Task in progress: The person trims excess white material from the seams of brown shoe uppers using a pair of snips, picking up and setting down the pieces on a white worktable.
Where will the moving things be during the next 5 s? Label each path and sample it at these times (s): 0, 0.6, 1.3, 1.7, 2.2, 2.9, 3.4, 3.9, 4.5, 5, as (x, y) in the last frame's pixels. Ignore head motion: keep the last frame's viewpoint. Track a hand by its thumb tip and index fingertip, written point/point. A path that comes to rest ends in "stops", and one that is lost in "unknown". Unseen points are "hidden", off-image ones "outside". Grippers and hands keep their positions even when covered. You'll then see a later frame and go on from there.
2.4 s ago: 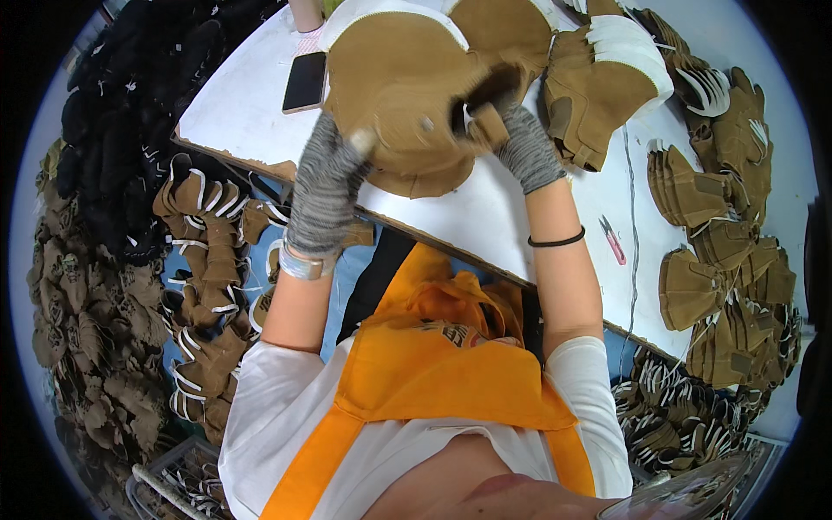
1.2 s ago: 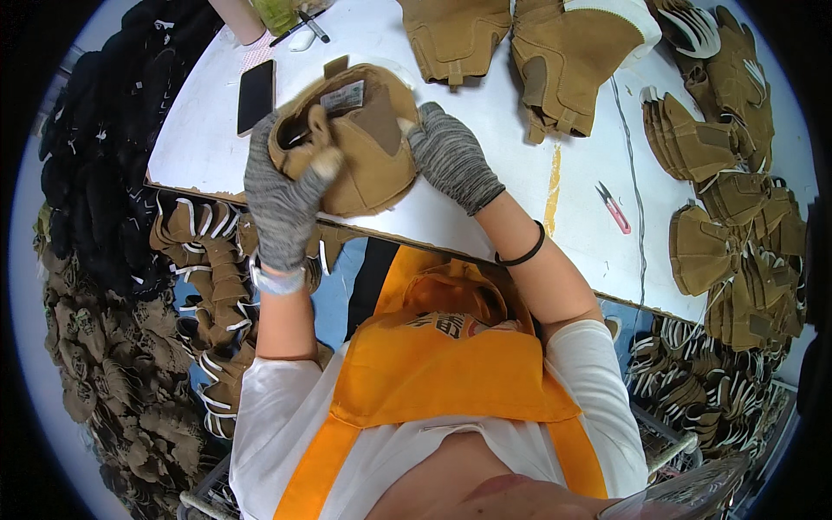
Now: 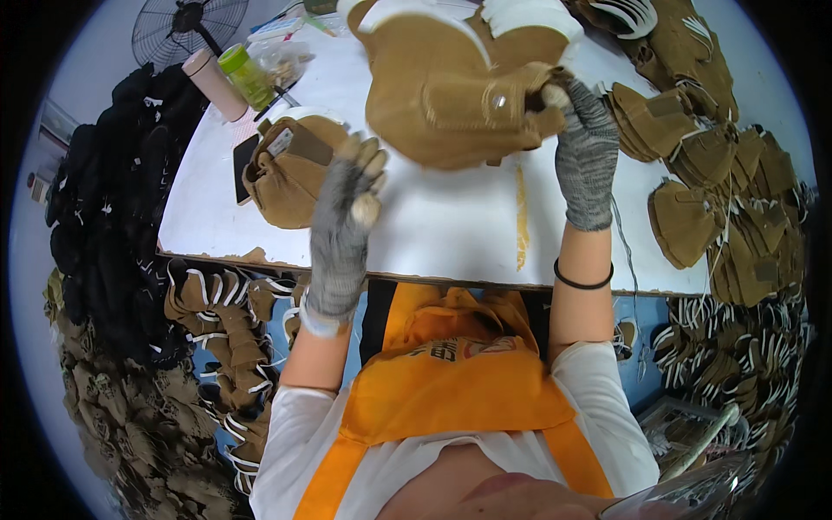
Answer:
brown shoe upper with white toe edge: (449, 94) (473, 135) (455, 146) (451, 148) (467, 165) (459, 166) (485, 161) (284, 116) (323, 162) (329, 166)
left hand: (353, 203)/(346, 150) (452, 181)/(451, 145) (393, 152)/(430, 128) (410, 177)/(432, 150) (424, 230)/(440, 180) (379, 184)/(395, 160) (363, 166)/(431, 139) (213, 184)/(201, 143) (260, 188)/(261, 171) (313, 144)/(291, 129)
right hand: (543, 92)/(539, 77) (587, 166)/(565, 179) (582, 179)/(563, 198) (582, 181)/(560, 177) (560, 180)/(525, 166) (553, 182)/(519, 176) (550, 175)/(522, 169) (368, 92)/(353, 88) (375, 140)/(373, 152) (378, 149)/(386, 155)

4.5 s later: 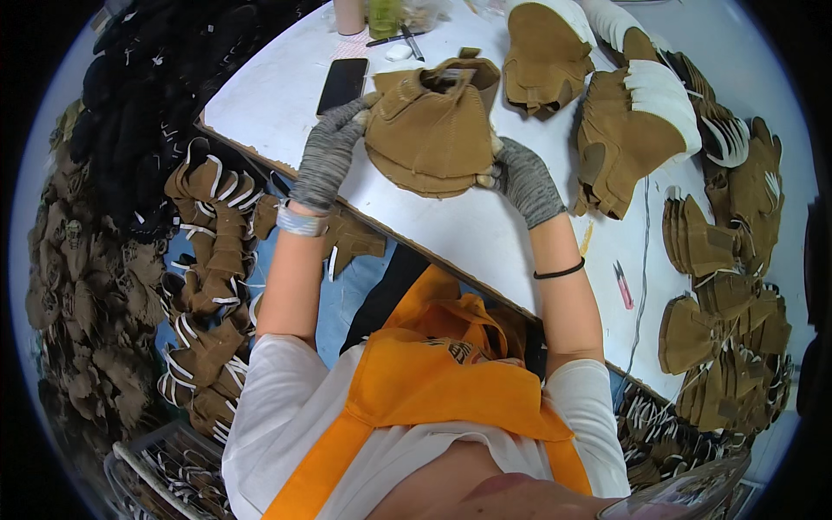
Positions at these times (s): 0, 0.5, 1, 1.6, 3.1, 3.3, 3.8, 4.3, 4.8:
brown shoe upper with white toe edge: (433, 125) (445, 134) (452, 133) (423, 122) stops
brown shoe upper with white toe edge: (546, 57) (546, 57) (547, 58) (605, 152) (546, 213) (546, 209) (532, 202) (531, 195) (529, 190)
pink thread snips: (623, 285) (623, 285) (623, 285) (623, 285) (623, 285) (623, 285) (619, 278) (561, 261) (542, 253)
left hand: (364, 115)/(369, 99) (462, 110)/(445, 81) (460, 143)/(430, 91) (536, 154)/(525, 122) (511, 284)/(503, 276) (537, 283)/(514, 294) (530, 261)/(526, 256) stops
right hand: (493, 134)/(480, 142) (491, 144)/(491, 151) (566, 81)/(564, 70) (661, 195)/(660, 177) (550, 272)/(540, 260) (537, 284)/(537, 265) (621, 280)/(632, 278) (560, 271)/(560, 248) (532, 264)/(554, 232)

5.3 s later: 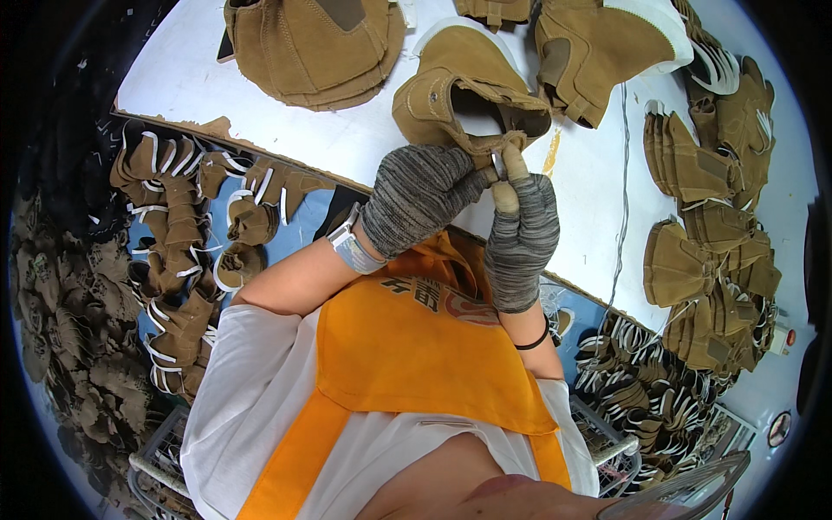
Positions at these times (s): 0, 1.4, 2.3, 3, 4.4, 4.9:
brown shoe upper with white toe edge: (468, 91) (468, 115) (521, 137) (537, 58) outside (388, 34)
pink thread snips: (499, 169) (598, 214) stops
left hand: (479, 184)/(471, 175) (455, 217)/(469, 207) (388, 133)/(457, 147) (436, 34)/(499, 28) (229, 7)/outside (294, 36)/(300, 22)
right hand: (496, 184)/(509, 148) (530, 67)/(510, 65) (629, 94)/(594, 82) (612, 149)/(567, 153) outside (471, 41)/(452, 58)

